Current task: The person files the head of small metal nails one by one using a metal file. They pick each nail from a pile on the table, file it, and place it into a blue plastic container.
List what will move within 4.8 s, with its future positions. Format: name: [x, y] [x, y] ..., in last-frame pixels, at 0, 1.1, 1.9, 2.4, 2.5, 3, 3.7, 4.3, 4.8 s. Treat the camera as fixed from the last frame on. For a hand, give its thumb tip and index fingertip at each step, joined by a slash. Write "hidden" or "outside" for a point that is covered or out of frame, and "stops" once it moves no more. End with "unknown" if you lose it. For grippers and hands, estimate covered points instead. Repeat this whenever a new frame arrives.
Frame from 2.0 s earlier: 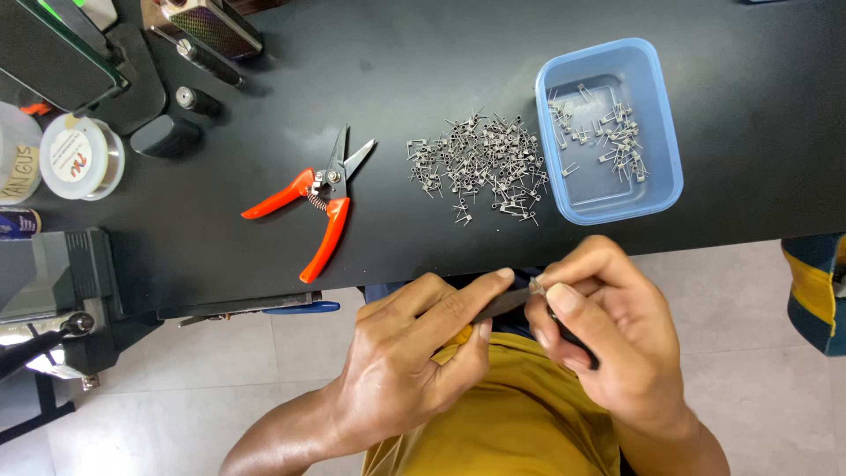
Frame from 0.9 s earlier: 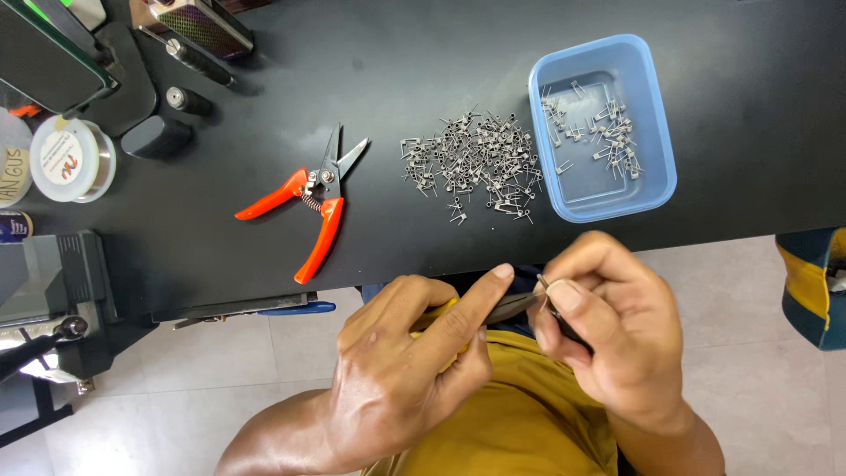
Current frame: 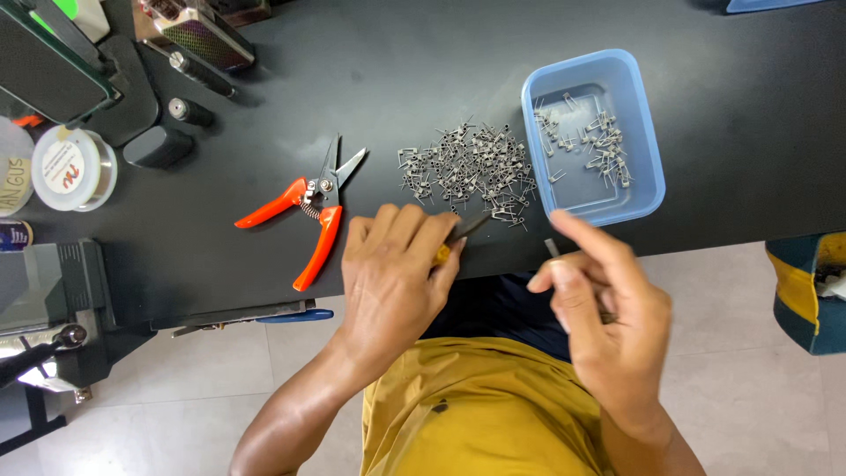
yellow-handled pliers: [449, 243] [474, 298] [476, 326] [479, 321] [485, 320] [483, 329] [459, 325] [434, 234] [425, 247]
black-handled thin metal rod tool: [568, 274] [557, 295] [564, 331] [563, 315] [558, 313] [573, 327] [581, 327] [539, 272] [522, 275]
small metal wire coil: hidden [521, 267] [535, 296] [546, 292] [541, 294] [552, 297] [566, 301] hidden hidden
left hand: [460, 236]/[452, 224] [477, 300]/[493, 255] [481, 321]/[501, 278] [477, 316]/[505, 279] [479, 309]/[507, 275] [482, 320]/[513, 290] [453, 309]/[485, 278] [441, 229]/[439, 226] [452, 236]/[449, 245]
right hand: [558, 266]/[556, 218] [526, 274]/[538, 264] [553, 297]/[547, 304] [563, 309]/[556, 293] [557, 305]/[548, 294] [563, 290]/[554, 309] [581, 305]/[577, 307] [525, 265]/[511, 227] [508, 260]/[487, 234]

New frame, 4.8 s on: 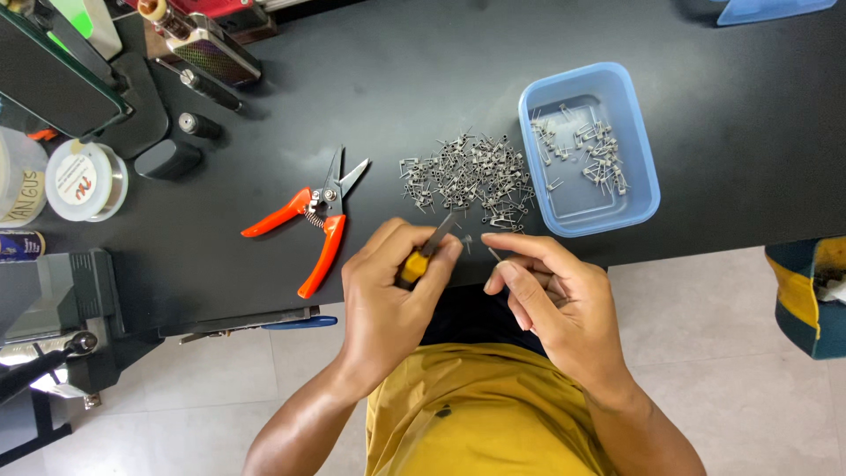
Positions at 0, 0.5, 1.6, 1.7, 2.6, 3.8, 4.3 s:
yellow-handled pliers: [424, 254] [426, 283] [471, 315] [473, 321] [467, 327] [473, 327] [424, 280]
black-handled thin metal rod tool: [520, 280] [518, 312] [556, 305] [559, 309] [556, 319] [566, 322] [582, 288]
small metal wire coil: [467, 242] [476, 276] [525, 280] [528, 282] [540, 284] [539, 296] [572, 253]
left hand: [451, 242]/[448, 251] [467, 280]/[462, 292] [475, 313]/[491, 266] [477, 318]/[493, 272] [468, 324]/[489, 283] [465, 318]/[493, 283] [433, 271]/[442, 237]
right hand: [506, 266]/[486, 241] [507, 305]/[487, 274] [531, 284]/[543, 275] [533, 290]/[548, 278] [562, 304]/[546, 287] [549, 304]/[560, 294] [584, 262]/[578, 260]

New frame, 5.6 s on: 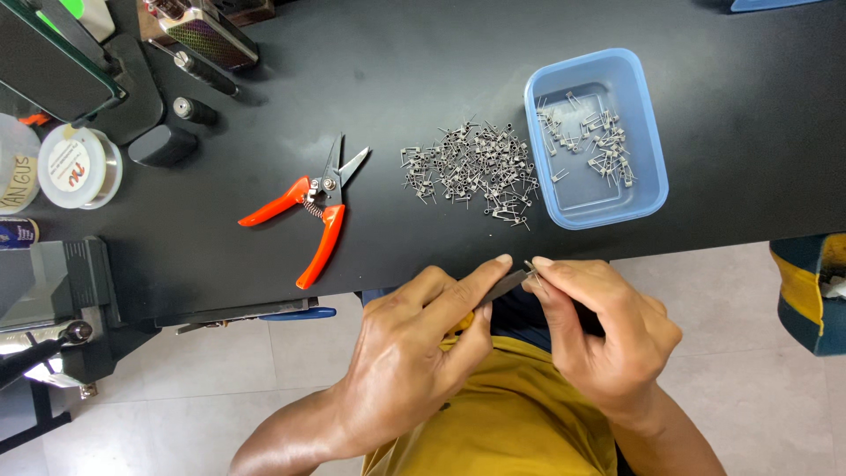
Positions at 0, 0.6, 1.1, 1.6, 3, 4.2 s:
yellow-handled pliers: [476, 307] [474, 327] [471, 321] [492, 324] [484, 238] [423, 276]
black-handled thin metal rod tool: [566, 299] [571, 332] [566, 305] [567, 317] [605, 274] [517, 314]
small metal wire coil: [531, 271] [542, 297] [550, 270] [546, 289] hidden hidden
left hand: [484, 308]/[499, 260] [485, 328]/[507, 285] [473, 315]/[494, 276] [491, 311]/[519, 275] [481, 239]/[503, 197] [468, 286]/[472, 281]
right hand: [540, 282]/[550, 271] [561, 297]/[549, 304] [572, 286]/[558, 274] [559, 296]/[555, 293] [600, 264]/[605, 208] [501, 304]/[503, 270]

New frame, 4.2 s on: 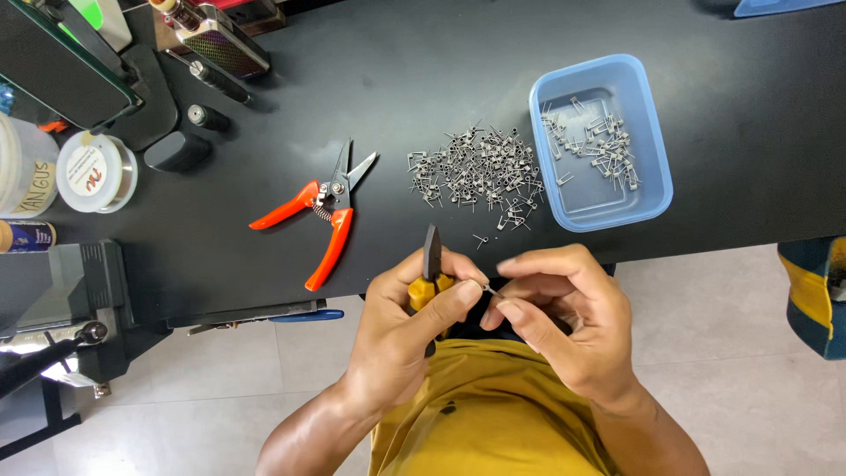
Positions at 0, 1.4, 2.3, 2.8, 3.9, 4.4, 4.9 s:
yellow-handled pliers: [430, 278] [483, 334] [491, 326] [489, 327] [464, 260] [473, 296] [482, 300]
black-handled thin metal rod tool: [522, 315] [571, 328] [567, 315] [576, 327] [599, 267] [544, 300] [579, 295]
small metal wire coil: [482, 286] [551, 297] [551, 293] [558, 295] hidden hidden hidden
small metal wire coil: [481, 241] [481, 241] [481, 241] [481, 241] hidden hidden [552, 266]
left hand: [474, 287]/[478, 282] [494, 326]/[511, 283] [495, 313]/[521, 276] [482, 315]/[516, 283] [478, 255]/[475, 229] [505, 272]/[500, 264] [498, 298]/[509, 250]
right hand: [506, 305]/[508, 272] [565, 303]/[559, 296] [565, 302]/[559, 295] [567, 289]/[555, 306] [595, 254]/[598, 202] [537, 285]/[511, 254] [562, 273]/[554, 258]

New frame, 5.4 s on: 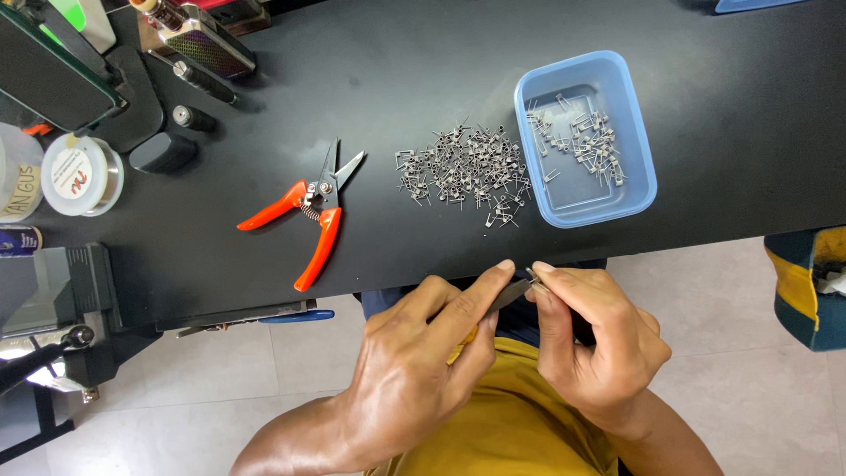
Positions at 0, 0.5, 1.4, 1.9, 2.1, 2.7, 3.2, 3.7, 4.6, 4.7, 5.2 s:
yellow-handled pliers: [477, 317] [475, 325] [489, 327] [483, 321] [482, 327] [476, 239] [455, 286] [483, 302] [481, 330] [480, 327] [492, 327]
black-handled thin metal rod tool: [563, 304] [567, 332] [564, 329] [568, 317] [573, 325] [595, 276] [545, 318] [572, 297] [575, 335] [574, 332] [568, 316]
small metal wire coil: [535, 279] [535, 294] [542, 295] [546, 287] [547, 298] hidden hidden hidden hidden hidden hidden
small metal wire coil: hidden hidden hidden hidden hidden hidden hidden [537, 268] [545, 302] [544, 297] [551, 291]
left hand: [484, 313]/[501, 266] [482, 317]/[506, 278] [484, 314]/[514, 280] [475, 307]/[508, 274] [473, 312]/[506, 281] [492, 235]/[476, 219] [504, 277]/[493, 269] [492, 304]/[508, 249] [491, 324]/[514, 284] [492, 322]/[512, 280] [490, 317]/[520, 279]
right hand: [543, 291]/[551, 278] [555, 296]/[544, 304] [557, 304]/[554, 302] [558, 287]/[558, 289] [558, 300]/[563, 297] [589, 265]/[590, 215] [538, 291]/[508, 270] [540, 274]/[559, 272] [562, 301]/[556, 310] [562, 301]/[553, 303] [568, 309]/[562, 296]

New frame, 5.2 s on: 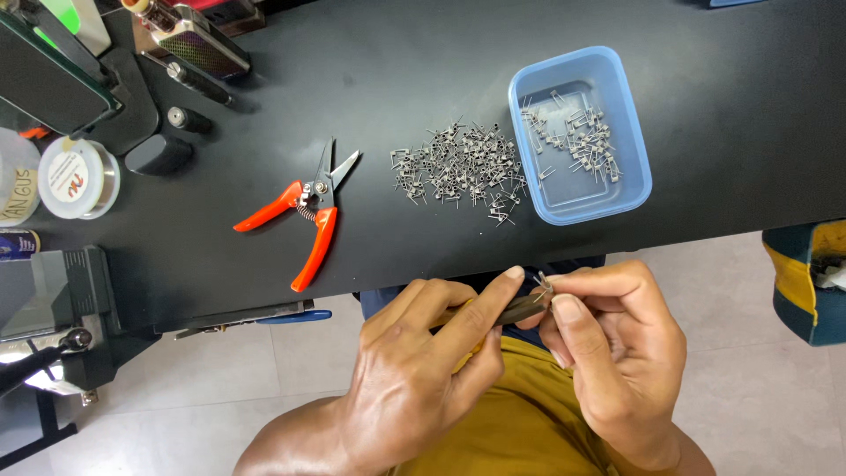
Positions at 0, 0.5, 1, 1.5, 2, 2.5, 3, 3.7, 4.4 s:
yellow-handled pliers: [486, 324] [488, 327] [483, 320] [466, 257] [431, 251] [443, 256] [445, 262] [416, 288] [465, 307]
black-handled thin metal rod tool: [563, 312] [574, 328] [580, 315] [626, 258] [519, 317] [517, 302] [520, 293] [511, 306] [540, 295]
small metal wire coil: [546, 287] [556, 297] [551, 287] [607, 222] hidden hidden hidden hidden hidden
small metal wire coil: hidden hidden hidden hidden hidden hidden hidden [473, 281] [510, 261]
left hand: [485, 313]/[514, 275] [481, 319]/[514, 286] [478, 308]/[508, 271] [464, 253]/[488, 224] [434, 255]/[456, 220] [458, 244]/[445, 242] [440, 254]/[453, 243] [465, 282]/[468, 290] [469, 310]/[485, 260]
right hand: [563, 305]/[556, 292] [569, 291]/[556, 308] [562, 298]/[572, 290] [623, 243]/[616, 221] [499, 306]/[512, 211] [502, 287]/[486, 250] [509, 276]/[489, 248] [493, 292]/[487, 271] [528, 280]/[520, 264]

